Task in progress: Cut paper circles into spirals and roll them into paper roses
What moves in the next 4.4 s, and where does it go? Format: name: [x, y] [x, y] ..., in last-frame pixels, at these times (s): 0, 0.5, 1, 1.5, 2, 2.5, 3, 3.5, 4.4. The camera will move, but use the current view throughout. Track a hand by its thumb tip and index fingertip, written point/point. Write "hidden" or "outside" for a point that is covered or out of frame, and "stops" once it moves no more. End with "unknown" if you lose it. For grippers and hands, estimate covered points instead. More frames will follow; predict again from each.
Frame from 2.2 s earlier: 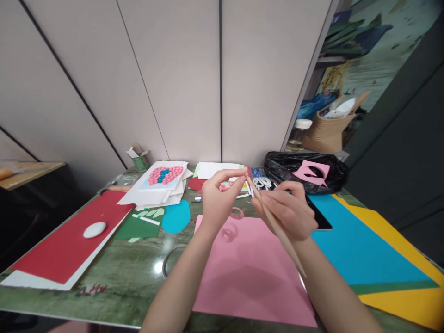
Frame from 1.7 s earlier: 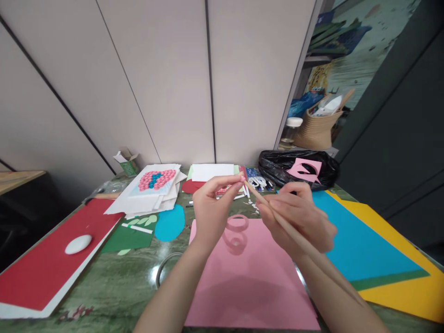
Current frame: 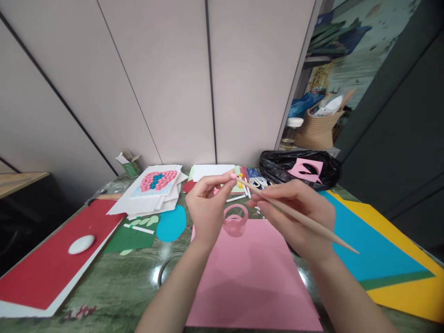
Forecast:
long pointed wooden stick: [293, 214] [296, 217] [297, 219] [304, 211] [304, 210] [310, 220] [312, 208] [297, 223] [306, 232]
pink paper spiral strip: [235, 216] [238, 219] [238, 220] [231, 223] [227, 224] [236, 222] [234, 220] [234, 217] [240, 214]
left hand: [235, 180]/[231, 177] [237, 181]/[233, 177] [239, 181]/[234, 176] [242, 184]/[236, 177] [241, 185]/[234, 178] [245, 184]/[239, 179] [243, 182]/[236, 178] [241, 181]/[236, 176] [246, 184]/[238, 178]
right hand: [259, 205]/[263, 197] [262, 203]/[266, 197] [263, 199]/[270, 208] [269, 196]/[274, 201] [268, 196]/[273, 201] [271, 195]/[270, 194] [268, 197]/[273, 191] [260, 203]/[262, 202] [261, 203]/[266, 207]

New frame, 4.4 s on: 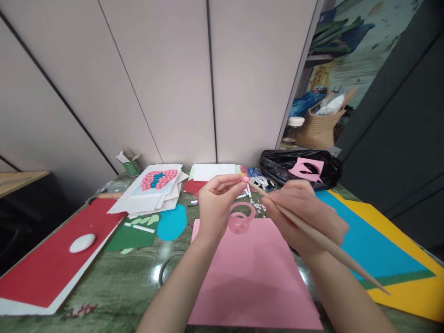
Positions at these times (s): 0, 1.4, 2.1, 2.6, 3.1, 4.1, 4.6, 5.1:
long pointed wooden stick: [309, 231] [301, 234] [294, 238] [312, 241] [291, 229] [293, 241] [291, 249] [295, 248]
pink paper spiral strip: [241, 214] [239, 208] [243, 211] [245, 214] [236, 208] [243, 213] [249, 222] [246, 215]
left hand: [248, 184]/[239, 178] [246, 183]/[239, 176] [248, 183]/[242, 178] [249, 184]/[244, 180] [239, 178]/[234, 175] [243, 182]/[237, 178] [244, 182]/[237, 180] [247, 184]/[242, 178]
right hand: [263, 202]/[268, 206] [260, 206]/[266, 205] [256, 205]/[269, 212] [265, 203]/[271, 208] [263, 205]/[259, 200] [260, 210]/[262, 209] [260, 212]/[262, 211] unknown

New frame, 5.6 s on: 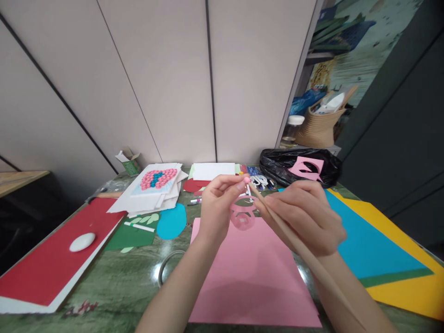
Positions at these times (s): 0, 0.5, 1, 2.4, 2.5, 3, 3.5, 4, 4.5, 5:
long pointed wooden stick: [298, 246] [300, 244] [298, 244] [279, 230] [279, 228] [283, 237] [291, 239] [297, 232] [292, 236] [289, 246]
left hand: [246, 184]/[243, 179] [248, 185]/[244, 181] [248, 186]/[244, 182] [243, 181]/[238, 178] [241, 180]/[237, 177] [243, 182]/[238, 178] [247, 183]/[242, 179] [242, 180]/[235, 177] [241, 180]/[235, 176] [246, 182]/[240, 178]
right hand: [258, 204]/[266, 209] [257, 204]/[268, 212] [257, 202]/[268, 212] [258, 200]/[253, 198] [260, 202]/[254, 204] [255, 208]/[263, 210] [257, 200]/[277, 221] [264, 205]/[256, 202] [263, 207]/[256, 199] [259, 206]/[256, 205]

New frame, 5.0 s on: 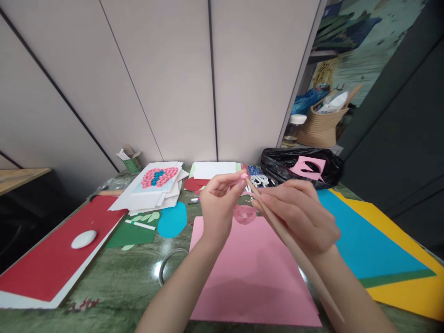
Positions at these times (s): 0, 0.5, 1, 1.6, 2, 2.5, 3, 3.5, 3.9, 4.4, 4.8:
long pointed wooden stick: [291, 245] [300, 246] [294, 251] [285, 232] [288, 237] [285, 248] [275, 241] [219, 205] [212, 200] [214, 200] [218, 201]
pink paper spiral strip: [244, 210] [248, 210] [253, 212] [240, 199] [241, 199] [245, 203] [245, 203] [240, 206] [240, 220] [256, 183] [241, 182]
left hand: [248, 181]/[242, 176] [253, 183]/[247, 179] [260, 189]/[256, 183] [243, 178]/[233, 171] [245, 179]/[239, 175] [251, 184]/[246, 179] [250, 183]/[245, 179] [238, 175]/[232, 172] [237, 173]/[230, 171] [239, 175]/[232, 172] [241, 175]/[236, 173]
right hand: [261, 205]/[258, 204] [260, 204]/[272, 214] [257, 208]/[281, 227] [266, 206]/[257, 205] [266, 207]/[263, 207] [257, 210]/[267, 220] [248, 201]/[254, 207] [244, 200]/[242, 192] [249, 214]/[253, 210] [263, 177]/[262, 178] [266, 186]/[261, 171]

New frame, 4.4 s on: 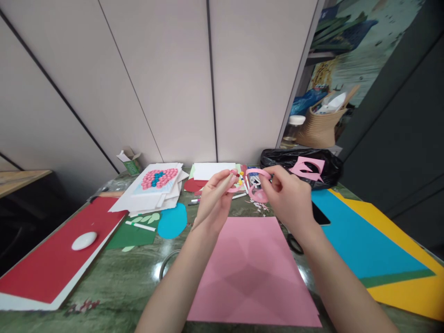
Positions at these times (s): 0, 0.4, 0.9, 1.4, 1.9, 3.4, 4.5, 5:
long pointed wooden stick: [213, 201] [217, 202] [224, 217] [235, 233] [231, 211] [292, 249] stops
pink paper spiral strip: [255, 184] [240, 183] [251, 193] [262, 173] [255, 222] [253, 225] [244, 229] [242, 225]
left hand: [237, 176]/[231, 174] [239, 176]/[234, 174] [254, 188]/[249, 184] [257, 191]/[253, 186] [247, 184]/[243, 179] [252, 185]/[246, 179] [251, 183]/[244, 182] [248, 184]/[250, 176]
right hand: [262, 178]/[260, 179] [264, 187]/[258, 172] [266, 168]/[245, 177] [274, 173]/[279, 167] [270, 227]/[254, 238] [268, 216]/[259, 211] [269, 222]/[270, 213] [270, 227]/[272, 215]

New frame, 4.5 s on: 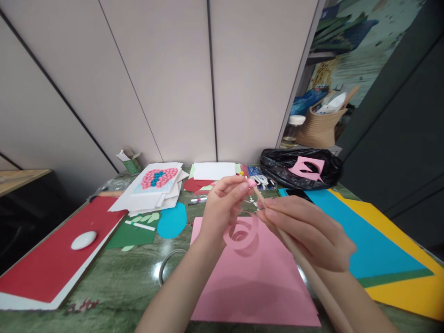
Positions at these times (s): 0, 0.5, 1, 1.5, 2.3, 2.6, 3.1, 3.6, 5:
long pointed wooden stick: [295, 252] [293, 251] [294, 254] [293, 255] [297, 255] [293, 256] [281, 223] [286, 220] [275, 218]
pink paper spiral strip: [244, 229] [243, 226] [244, 202] [249, 200] [252, 194] [252, 195] [245, 192] [248, 186] [244, 178]
left hand: [251, 184]/[244, 182] [249, 184]/[251, 176] [250, 188]/[252, 181] [253, 190]/[252, 183] [255, 191]/[254, 181] [255, 190]/[253, 180] [250, 183]/[248, 175] [251, 183]/[249, 176] [247, 182]/[243, 176]
right hand: [269, 223]/[271, 213] [271, 227]/[273, 216] [273, 229]/[265, 219] [272, 230]/[264, 221] [266, 222]/[267, 216] [263, 222]/[269, 215] [252, 198]/[259, 202] [253, 191]/[260, 199] [253, 196]/[257, 199]

